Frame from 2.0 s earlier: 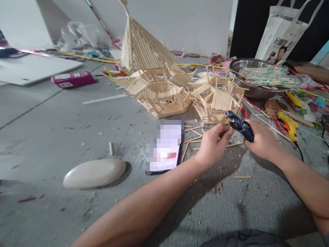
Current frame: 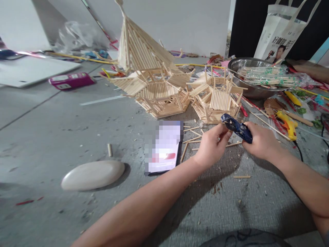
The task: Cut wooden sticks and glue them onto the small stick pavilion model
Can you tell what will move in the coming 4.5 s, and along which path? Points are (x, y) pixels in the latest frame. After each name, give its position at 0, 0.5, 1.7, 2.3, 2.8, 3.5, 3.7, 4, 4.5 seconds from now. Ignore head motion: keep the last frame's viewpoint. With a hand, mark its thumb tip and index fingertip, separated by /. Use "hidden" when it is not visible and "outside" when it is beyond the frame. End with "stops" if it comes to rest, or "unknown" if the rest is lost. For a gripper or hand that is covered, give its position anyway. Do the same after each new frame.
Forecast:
blue cutting pliers: (238, 128) (238, 128) (248, 120) (237, 143) (237, 149) stops
short wooden stick: hidden hidden (228, 124) (226, 116) (234, 114) (232, 109) stops
left hand: (229, 133)/(229, 137) (228, 132)/(228, 138) (229, 130)/(228, 136) (227, 123)/(224, 132) (236, 115)/(234, 124) (234, 112)/(233, 118) stops
right hand: (244, 139)/(242, 130) (245, 140)/(243, 133) (248, 134)/(245, 128) (239, 155)/(235, 135) (244, 118)/(238, 116) (234, 110)/(230, 107) (234, 109)/(230, 107) stops

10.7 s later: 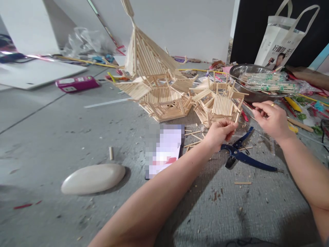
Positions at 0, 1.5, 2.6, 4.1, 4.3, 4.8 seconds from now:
blue cutting pliers: (238, 153) (240, 153) (261, 130) (240, 136) stops
short wooden stick: (237, 119) (233, 132) (228, 132) hidden hidden hidden
left hand: (240, 124)/(234, 130) (231, 138)/(231, 140) (233, 134)/(229, 141) (231, 139)/(230, 143) stops
right hand: (254, 112)/(251, 106) (251, 161)/(254, 161) (252, 154)/(239, 140) (248, 148)/(242, 131) stops

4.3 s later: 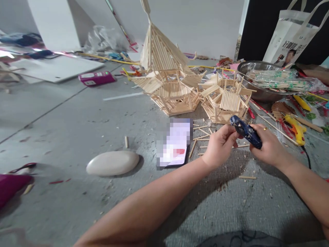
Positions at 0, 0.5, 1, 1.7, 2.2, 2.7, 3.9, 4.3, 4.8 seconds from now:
blue cutting pliers: (247, 131) (246, 132) (246, 131) (245, 132) (246, 131) (245, 132) (246, 133) (247, 132) (259, 120)
right hand: (252, 145)/(247, 128) (252, 144)/(247, 128) (251, 144)/(247, 127) (251, 144)/(247, 128) (250, 145)/(246, 128) (250, 146)/(244, 129) (253, 146)/(248, 134) (252, 145)/(251, 141) (256, 134)/(255, 126)

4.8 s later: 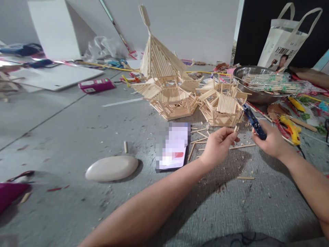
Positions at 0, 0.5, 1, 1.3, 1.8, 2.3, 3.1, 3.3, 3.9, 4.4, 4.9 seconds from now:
blue cutting pliers: (254, 121) (246, 138) (247, 145) stops
short wooden stick: (235, 130) (227, 119) (236, 114) (235, 113) (236, 111) (236, 110) (237, 111) (237, 111) (237, 109) (243, 117) (242, 115)
left hand: (236, 134)/(236, 139) (230, 124)/(229, 132) (237, 118)/(237, 128) (237, 117)/(237, 128) (238, 112)/(238, 122) (239, 112)/(236, 120) (239, 112)/(234, 119) (239, 112)/(235, 119) (239, 110)/(235, 119) (243, 122)/(239, 127) (243, 122)/(239, 126)
right hand: (253, 135)/(251, 127) (254, 144)/(248, 132) (249, 121)/(243, 118) (238, 115)/(233, 114) (238, 112)/(234, 111) (239, 112)/(234, 108) (238, 111)/(234, 107) (239, 111)/(234, 107) (240, 112)/(235, 106) (287, 122)/(294, 126) (291, 130)/(299, 131)

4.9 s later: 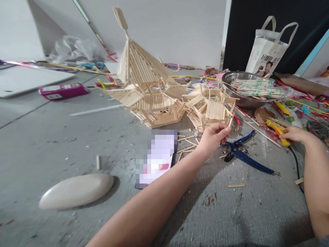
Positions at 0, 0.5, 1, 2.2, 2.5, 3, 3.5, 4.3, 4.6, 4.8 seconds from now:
yellow hot glue gun: (279, 130) (285, 108) (289, 107) (263, 119) (262, 119) (262, 119) (260, 118) (241, 110) stops
right hand: (279, 133)/(286, 134) (280, 116)/(282, 119) (278, 118)/(279, 115) (265, 124)/(263, 131) (264, 124)/(262, 130) (265, 125)/(263, 131) (265, 124)/(264, 129) (248, 114)/(252, 120) stops

